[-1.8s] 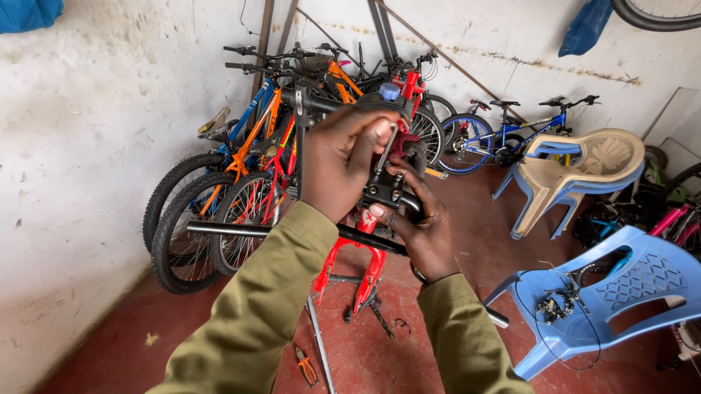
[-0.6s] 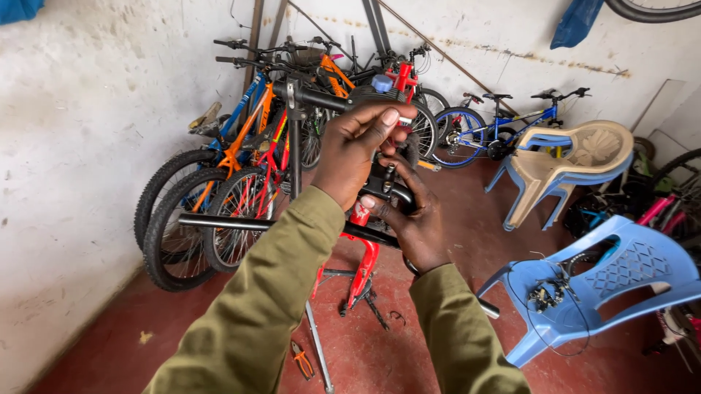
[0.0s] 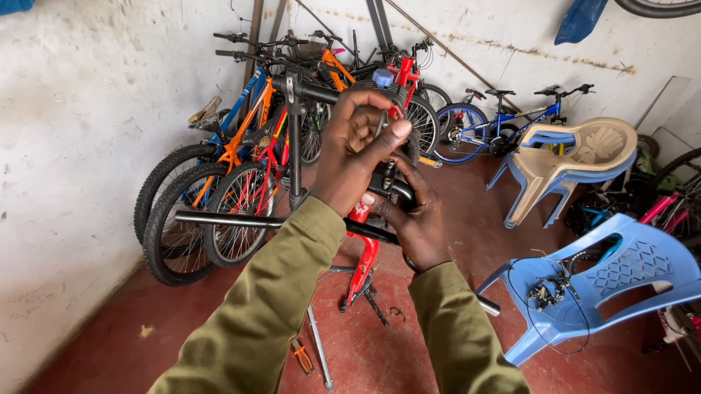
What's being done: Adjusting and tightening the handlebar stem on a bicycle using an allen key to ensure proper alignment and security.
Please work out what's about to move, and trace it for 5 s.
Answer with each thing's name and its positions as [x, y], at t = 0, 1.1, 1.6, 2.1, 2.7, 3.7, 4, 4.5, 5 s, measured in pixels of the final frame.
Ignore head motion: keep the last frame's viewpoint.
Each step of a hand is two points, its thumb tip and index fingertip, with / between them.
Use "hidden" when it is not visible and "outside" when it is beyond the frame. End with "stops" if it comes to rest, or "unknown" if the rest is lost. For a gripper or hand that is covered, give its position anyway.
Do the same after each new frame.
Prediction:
silver allen key: [382, 124] [384, 119] [380, 133] [383, 134] [376, 148] [398, 114] [394, 125] [405, 128] [381, 136]
left hand: [404, 126]/[385, 103] [408, 116]/[405, 112] [372, 109]/[388, 103] [394, 107]/[400, 114] [390, 106]/[401, 120] [388, 102]/[400, 115] [397, 111]/[412, 112] [398, 122]/[412, 112] [374, 111]/[403, 113]

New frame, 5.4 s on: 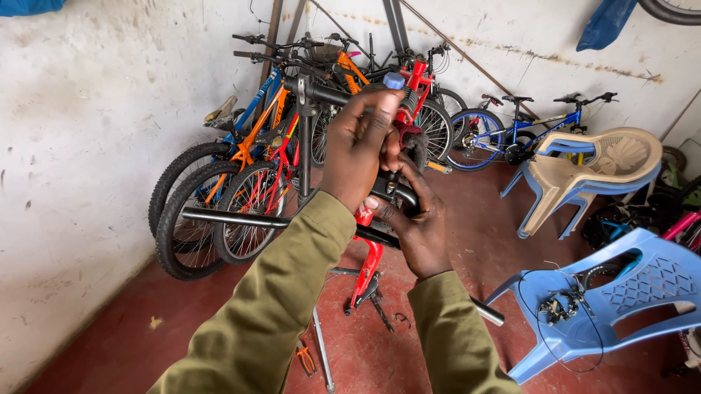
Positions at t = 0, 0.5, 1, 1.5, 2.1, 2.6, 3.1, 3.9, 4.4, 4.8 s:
silver allen key: [386, 134] [390, 133] [387, 130] [384, 127] [381, 134] [381, 139] [404, 118] [390, 125] [381, 141] [401, 142]
left hand: [389, 104]/[399, 98] [404, 120]/[415, 133] [386, 119]/[407, 111] [387, 101]/[397, 106] [416, 132]/[410, 123] [378, 101]/[377, 100] [396, 112]/[409, 107] [419, 127]/[415, 124] [407, 88]/[416, 97] [431, 101]/[434, 103]

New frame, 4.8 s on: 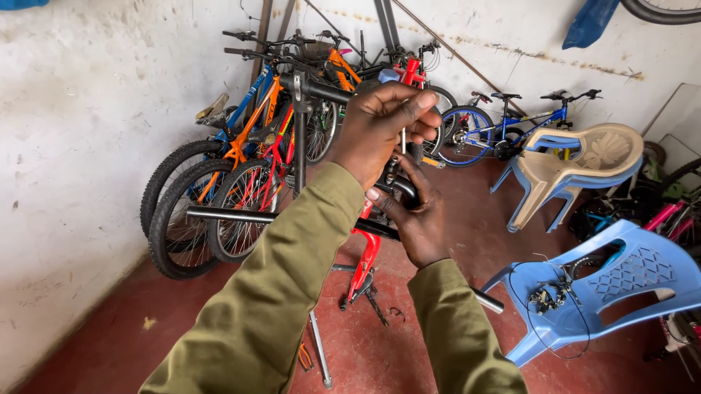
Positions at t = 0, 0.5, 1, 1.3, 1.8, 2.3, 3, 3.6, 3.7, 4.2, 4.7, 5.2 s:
silver allen key: [403, 137] [417, 120] [425, 128] [407, 141] [407, 142] [408, 133] [408, 143] [402, 154] [402, 150] [406, 135] stops
black bicycle handlebar: [371, 227] [376, 229] [344, 170] [381, 227] [374, 224] [382, 229] [379, 229] [374, 227] stops
left hand: [432, 98]/[434, 100] [450, 116]/[443, 124] [463, 122]/[458, 127] [455, 103]/[448, 117] [445, 107]/[444, 119] [447, 128]/[443, 125] [428, 101]/[431, 114] [442, 120]/[435, 134] [432, 120]/[423, 106] [410, 93]/[406, 98] [434, 122]/[436, 124] [394, 106]/[415, 116]
right hand: [369, 193]/[390, 156] [374, 194]/[393, 157] [389, 199]/[396, 177] [379, 195]/[398, 161] stops

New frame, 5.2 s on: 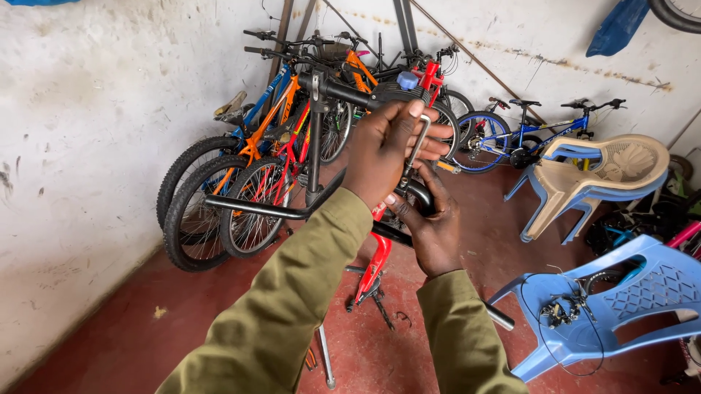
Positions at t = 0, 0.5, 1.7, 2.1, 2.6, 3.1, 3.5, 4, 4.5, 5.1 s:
silver allen key: [419, 138] [420, 140] [423, 134] [421, 136] [418, 139] [444, 127] [421, 141] stops
left hand: [412, 106]/[433, 117] [436, 113]/[438, 109] [428, 107]/[433, 107] [445, 121]/[451, 126] [409, 108]/[418, 103] [440, 120]/[449, 119] [457, 135]/[451, 128] [425, 107]/[422, 104] [451, 128]/[451, 131] [427, 108]/[421, 107]

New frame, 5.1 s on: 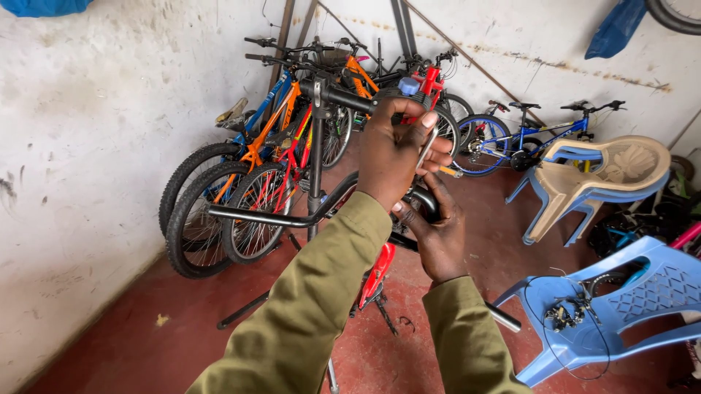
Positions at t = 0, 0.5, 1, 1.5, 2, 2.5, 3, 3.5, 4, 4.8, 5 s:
silver allen key: [427, 148] [446, 134] [449, 135] [421, 150] [414, 171] [429, 146] [423, 164] [416, 160] [430, 157] [421, 161] [419, 162]
black bicycle handlebar: [398, 239] [395, 237] [391, 237] [383, 236] [379, 238] [386, 242] [388, 241] [388, 236] [393, 239] [399, 245] [392, 240]
left hand: [430, 115]/[423, 114] [438, 121]/[456, 124] [444, 132]/[451, 133] [441, 115]/[449, 117] [439, 146]/[446, 138] [440, 154]/[442, 142] [438, 159]/[444, 165] [419, 123]/[425, 120] [447, 136]/[452, 134] [438, 140]/[437, 146] [413, 122]/[413, 130]

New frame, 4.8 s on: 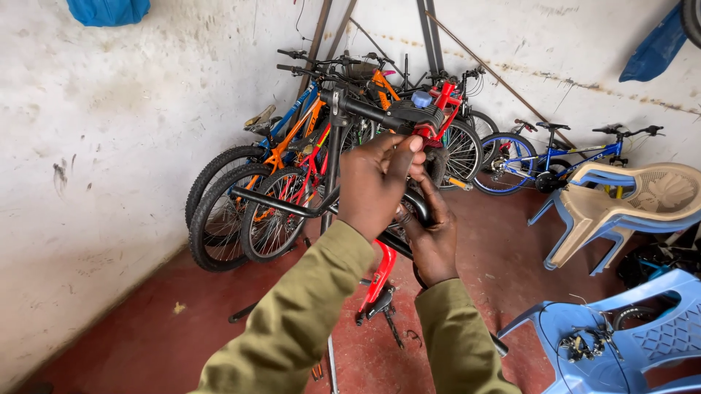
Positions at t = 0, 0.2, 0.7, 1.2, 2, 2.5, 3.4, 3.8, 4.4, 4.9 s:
silver allen key: [411, 162] [409, 163] [431, 157] [410, 163] [414, 160] [417, 158] [428, 142] [355, 186] [391, 237] [429, 285]
black bicycle handlebar: [389, 240] [383, 235] [389, 235] [391, 239] [393, 239] [403, 246] [396, 241] [376, 229] [354, 215] [377, 230]
left hand: [422, 143]/[423, 148] [404, 127]/[406, 134] [431, 135]/[439, 149] [411, 125]/[414, 138] [426, 141]/[433, 161] [419, 139]/[419, 142] [457, 139]/[447, 143] [367, 141]/[375, 142] [373, 218]/[377, 225] [357, 194]/[368, 213]
right hand: [395, 207]/[416, 171] [393, 205]/[413, 171] [393, 205]/[417, 169] [397, 207]/[419, 174] [396, 209]/[420, 173] [397, 206]/[417, 171] [399, 208]/[421, 174] [393, 215]/[420, 181] [386, 247]/[383, 230] [401, 271]/[390, 261]

